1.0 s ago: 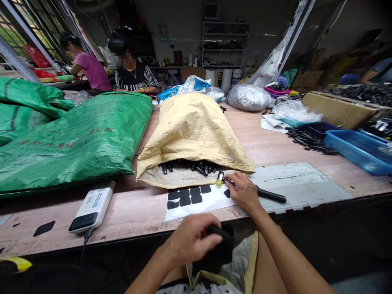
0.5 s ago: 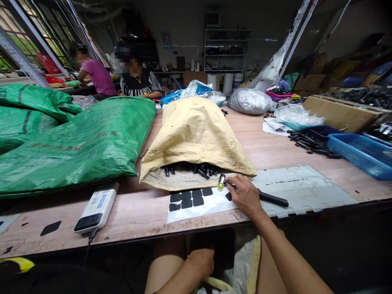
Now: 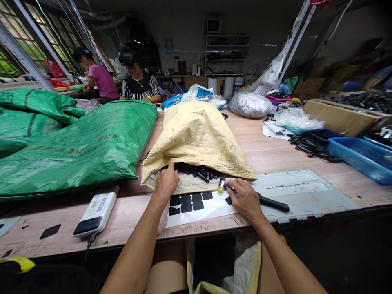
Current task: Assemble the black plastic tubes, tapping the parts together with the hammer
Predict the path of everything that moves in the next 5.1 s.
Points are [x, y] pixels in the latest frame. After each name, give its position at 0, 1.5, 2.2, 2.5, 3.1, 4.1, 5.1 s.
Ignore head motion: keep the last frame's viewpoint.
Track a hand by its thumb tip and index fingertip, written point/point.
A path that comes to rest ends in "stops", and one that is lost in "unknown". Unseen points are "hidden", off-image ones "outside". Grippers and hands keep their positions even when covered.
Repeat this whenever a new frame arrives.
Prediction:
small hammer with yellow tip and black handle: [253, 197] [254, 196] [254, 197] [253, 197] [252, 197] [244, 218] [252, 215]
right hand: [230, 189]/[227, 185] [230, 189]/[226, 185] [230, 189]/[226, 185] [231, 189]/[226, 185] [230, 189]/[226, 185] [221, 206]/[212, 199] [227, 201]/[220, 193]

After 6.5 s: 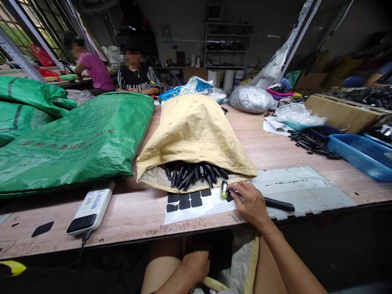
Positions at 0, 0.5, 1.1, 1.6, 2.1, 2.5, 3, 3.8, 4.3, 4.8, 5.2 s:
small hammer with yellow tip and black handle: [257, 199] [257, 199] [257, 200] [253, 210] [245, 214] [257, 214] [260, 201] stops
black plastic tube: [188, 182] [187, 182] [204, 202] [205, 202] [203, 202] [204, 201] [203, 202] hidden hidden hidden hidden
black plastic tube: hidden hidden hidden hidden hidden hidden hidden [168, 173] [172, 175] [204, 202] [204, 202]
left hand: [211, 263]/[215, 254] [190, 184]/[187, 182] [206, 205]/[206, 201] [206, 206]/[206, 200] [206, 205]/[207, 201] [205, 205]/[206, 200] [202, 204]/[203, 199] [222, 269]/[226, 258] [175, 178]/[171, 184] [205, 204]/[204, 202] [205, 206]/[205, 200]
right hand: [234, 193]/[229, 188] [234, 193]/[229, 188] [234, 192]/[229, 188] [229, 196]/[223, 189] [220, 201]/[212, 195] [230, 199]/[222, 192] [236, 191]/[231, 187] [236, 192]/[232, 187] [237, 192]/[232, 187] [237, 192]/[236, 189] [242, 188]/[240, 182]

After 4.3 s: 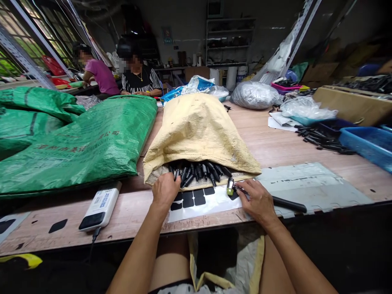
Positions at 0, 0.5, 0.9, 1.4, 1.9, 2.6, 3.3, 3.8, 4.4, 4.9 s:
small hammer with yellow tip and black handle: [265, 198] [265, 199] [267, 199] [250, 220] [254, 220] [264, 201] stops
black plastic tube: [176, 175] [207, 201] [207, 200] [205, 200] [206, 199] [207, 201] [228, 264] hidden hidden hidden
black plastic tube: hidden hidden hidden hidden hidden hidden [188, 182] [188, 182] [187, 181] [207, 198]
left hand: [178, 177]/[174, 183] [208, 203]/[208, 200] [209, 204]/[209, 199] [209, 202]/[211, 198] [209, 203]/[211, 198] [206, 205]/[208, 199] [227, 274]/[233, 261] [222, 272]/[225, 262] [186, 183]/[184, 184] [208, 201]/[207, 198]
right hand: [240, 191]/[236, 186] [241, 190]/[240, 187] [245, 186]/[244, 180] [224, 205]/[216, 196] [229, 202]/[222, 191] [239, 189]/[235, 184] stops

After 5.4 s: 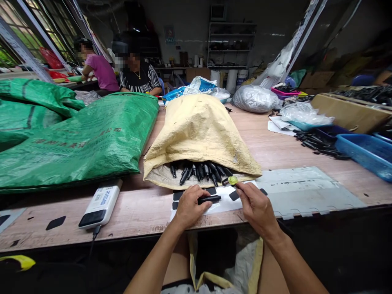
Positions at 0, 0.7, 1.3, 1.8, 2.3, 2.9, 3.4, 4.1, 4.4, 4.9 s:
small hammer with yellow tip and black handle: [261, 207] [257, 214] [263, 207] [263, 206] [263, 206] [263, 206] [263, 206] [256, 217] [248, 219] [255, 220]
black plastic tube: [209, 199] [209, 199] [208, 199] [213, 207] hidden hidden hidden hidden hidden hidden
black plastic tube: hidden hidden hidden [184, 177] [184, 177] [183, 176] [211, 198] stops
left hand: [209, 202]/[211, 198] [209, 202]/[211, 198] [208, 203]/[209, 199] [215, 212]/[217, 208] [218, 267]/[221, 256] [183, 178]/[179, 179] [208, 202]/[208, 198] stops
right hand: [240, 192]/[233, 183] [232, 201]/[222, 191] [239, 193]/[234, 189] [238, 194]/[233, 188] [238, 194]/[234, 188] [238, 194]/[234, 188] [238, 196]/[234, 189] [235, 201]/[227, 190] [230, 208]/[216, 194] [236, 206]/[223, 194]

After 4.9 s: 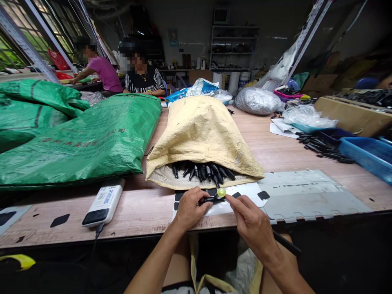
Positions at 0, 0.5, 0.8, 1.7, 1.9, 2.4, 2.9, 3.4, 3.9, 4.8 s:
small hammer with yellow tip and black handle: [257, 221] [267, 209] [267, 209] [268, 209] [268, 210] [267, 209] [267, 209] [269, 213] [252, 227] [276, 216]
black plastic tube: [175, 171] [175, 171] [175, 171] [175, 171] [175, 171] [176, 170] [209, 199] [210, 200] stops
left hand: [210, 203]/[210, 199] [208, 205]/[209, 201] [209, 205]/[209, 201] [231, 266]/[231, 260] [191, 178]/[190, 179] [178, 173]/[177, 168] [210, 203]/[213, 196] [211, 203]/[213, 199] stops
right hand: [238, 207]/[225, 195] [245, 197]/[239, 191] [245, 198]/[239, 191] [244, 198]/[240, 191] [244, 198]/[240, 191] [244, 197]/[239, 191] [244, 198]/[239, 191] [257, 205]/[254, 201] [238, 217]/[227, 202] [258, 202]/[253, 194]

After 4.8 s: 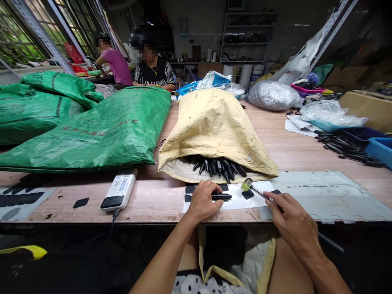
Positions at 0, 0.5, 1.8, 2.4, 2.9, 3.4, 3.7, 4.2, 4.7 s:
small hammer with yellow tip and black handle: [290, 216] [284, 208] [283, 207] [284, 209] [285, 216] [267, 222] [266, 224] [280, 217] [283, 208]
black plastic tube: hidden hidden [199, 164] [220, 192] [221, 195] [219, 193] [219, 193] [220, 195] [221, 196]
left hand: [219, 200]/[221, 195] [221, 198]/[222, 194] [199, 164]/[197, 163] [219, 194]/[220, 191] [222, 197]/[222, 194] stops
right hand: [270, 200]/[265, 192] [267, 196]/[264, 189] [266, 196]/[264, 190] [266, 196]/[264, 190] [269, 196]/[263, 185] [250, 209]/[240, 194] [251, 210]/[240, 195] [264, 203]/[256, 189] [266, 196]/[260, 187]

